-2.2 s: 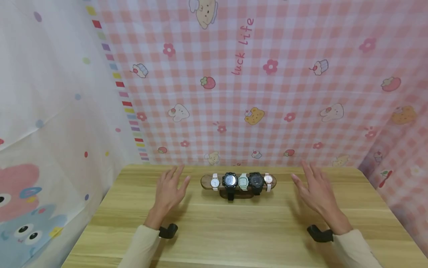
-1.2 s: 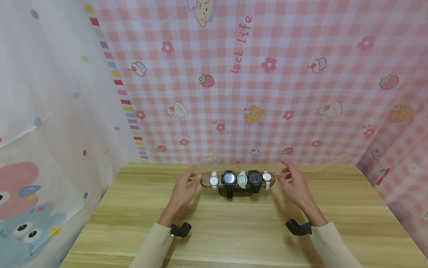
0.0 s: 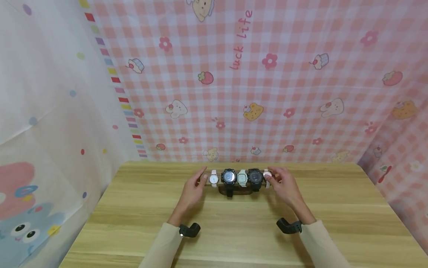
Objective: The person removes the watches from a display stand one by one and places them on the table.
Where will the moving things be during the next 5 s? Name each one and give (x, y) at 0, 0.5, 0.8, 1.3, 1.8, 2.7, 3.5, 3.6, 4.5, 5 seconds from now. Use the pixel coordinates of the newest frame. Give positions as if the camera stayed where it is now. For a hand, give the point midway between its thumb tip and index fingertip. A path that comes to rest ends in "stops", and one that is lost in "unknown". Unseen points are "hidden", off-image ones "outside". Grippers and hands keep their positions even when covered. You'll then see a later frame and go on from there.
rose-gold watch with pale strap: (267, 176) (267, 177) (268, 177) (269, 176) (273, 177) (282, 181) (288, 193) (288, 194) (284, 211) (282, 214)
right hand: (263, 170) (263, 170) (263, 171) (264, 171) (268, 170) (275, 176) (281, 187) (281, 188) (278, 204) (275, 207)

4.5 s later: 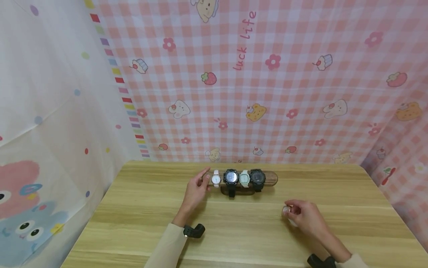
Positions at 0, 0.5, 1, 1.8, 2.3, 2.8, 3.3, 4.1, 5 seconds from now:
black watch with dark face: (258, 178) (258, 178) (258, 178) (258, 178) (258, 178) (258, 178) (258, 178) (260, 177) (270, 177)
right hand: (280, 204) (277, 208) (274, 209) (272, 192) (261, 178) (256, 173) (253, 173) (256, 173) (266, 172)

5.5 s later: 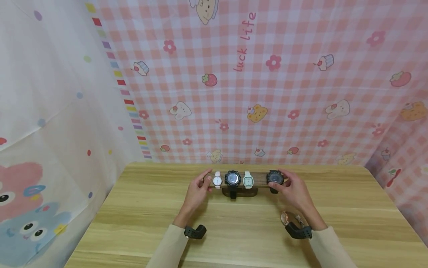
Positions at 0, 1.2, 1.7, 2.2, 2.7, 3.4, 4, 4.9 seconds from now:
black watch with dark face: (275, 179) (283, 181) (283, 184) (274, 193) (267, 201) (263, 209) (262, 214) (261, 216)
right hand: (270, 174) (277, 176) (276, 180) (268, 188) (260, 195) (257, 203) (256, 208) (254, 212)

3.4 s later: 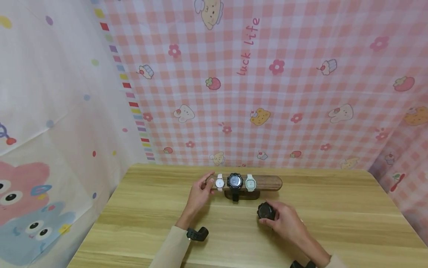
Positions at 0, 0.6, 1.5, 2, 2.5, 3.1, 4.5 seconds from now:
black watch with dark face: (265, 212) (265, 217) (264, 219) (264, 219) (264, 219) (267, 221) (267, 221)
right hand: (259, 206) (258, 211) (256, 214) (256, 214) (256, 214) (258, 203) (248, 181)

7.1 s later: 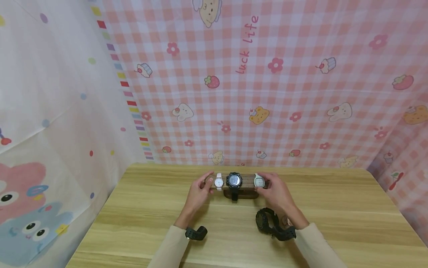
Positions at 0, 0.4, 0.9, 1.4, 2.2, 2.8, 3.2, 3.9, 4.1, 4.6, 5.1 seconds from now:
mint digital watch: (259, 182) (265, 182) (272, 182) (275, 181) (280, 180) (284, 179) (279, 181) (262, 191) (258, 193) (247, 203) (241, 211)
right hand: (254, 179) (260, 179) (267, 179) (269, 180) (275, 179) (277, 177) (272, 179) (256, 188) (252, 190) (241, 199) (236, 207)

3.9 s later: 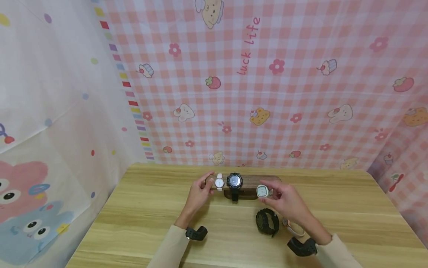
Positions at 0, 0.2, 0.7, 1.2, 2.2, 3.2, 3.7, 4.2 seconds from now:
mint digital watch: (262, 191) (258, 194) (247, 203) (241, 212) (238, 218) (237, 220) (244, 222) (244, 222)
right hand: (256, 189) (253, 191) (242, 200) (236, 208) (232, 214) (230, 214) (255, 181) (267, 173)

